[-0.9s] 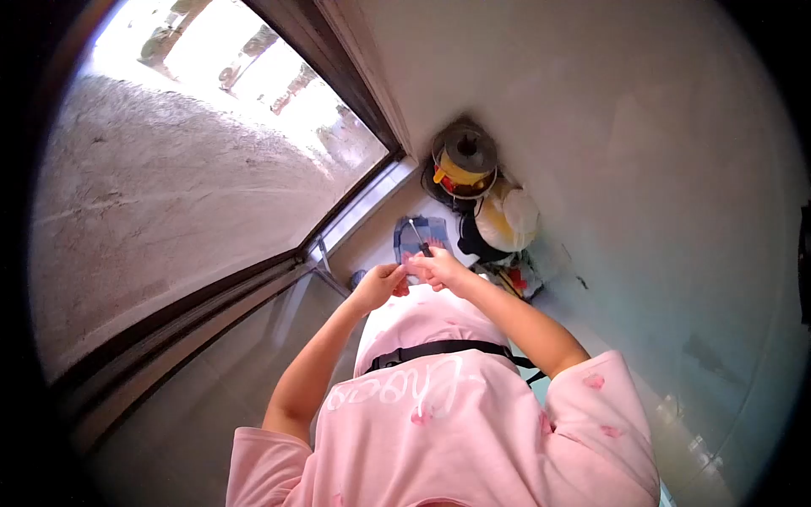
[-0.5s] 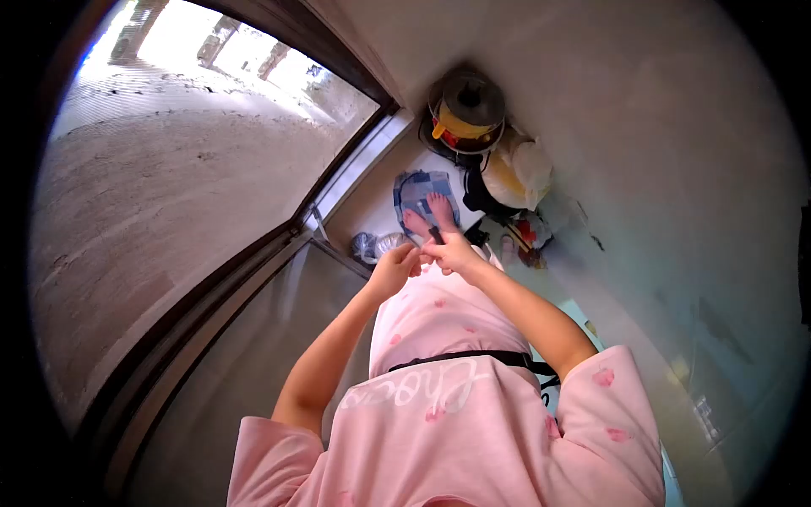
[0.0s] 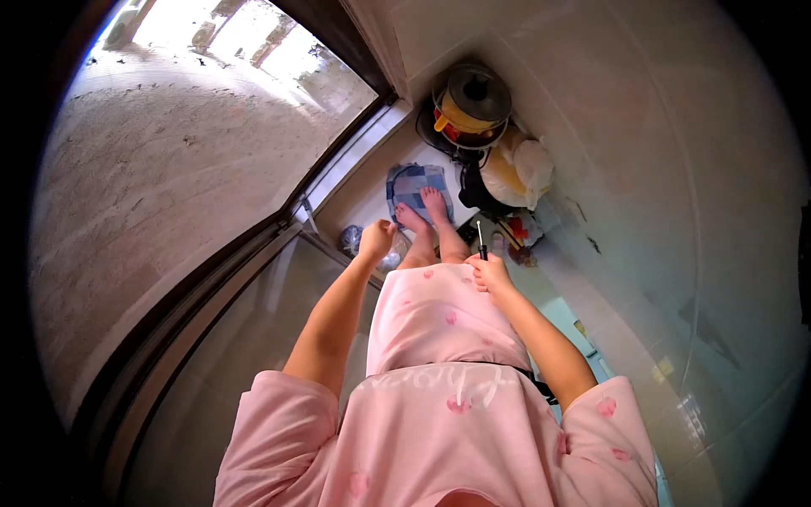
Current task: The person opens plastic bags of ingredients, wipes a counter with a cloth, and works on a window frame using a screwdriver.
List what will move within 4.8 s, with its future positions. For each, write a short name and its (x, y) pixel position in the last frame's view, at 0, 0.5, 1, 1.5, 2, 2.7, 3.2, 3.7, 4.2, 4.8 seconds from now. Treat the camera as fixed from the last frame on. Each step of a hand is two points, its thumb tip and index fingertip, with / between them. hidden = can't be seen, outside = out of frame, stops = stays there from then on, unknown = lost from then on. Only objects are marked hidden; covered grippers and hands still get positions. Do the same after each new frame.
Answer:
black-handled screwdriver: (483, 248) (469, 238) (386, 219) hidden hidden hidden hidden hidden hidden hidden
left hand: (394, 223)/(388, 227) (368, 272)/(373, 279) (332, 207)/(341, 227) unknown
right hand: (470, 259)/(471, 262) (456, 250)/(459, 252) (404, 232)/(390, 213) unknown

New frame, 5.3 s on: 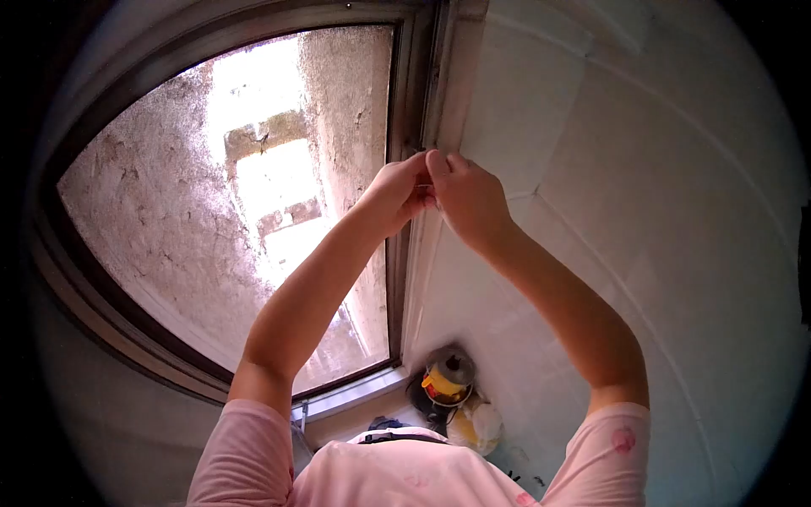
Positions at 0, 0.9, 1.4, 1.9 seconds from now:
black-handled screwdriver: (426, 156) (434, 162) (437, 172) (432, 162)
right hand: (430, 182)/(443, 165) (437, 181)/(453, 188) (440, 171)/(455, 181) (439, 179)/(458, 191)

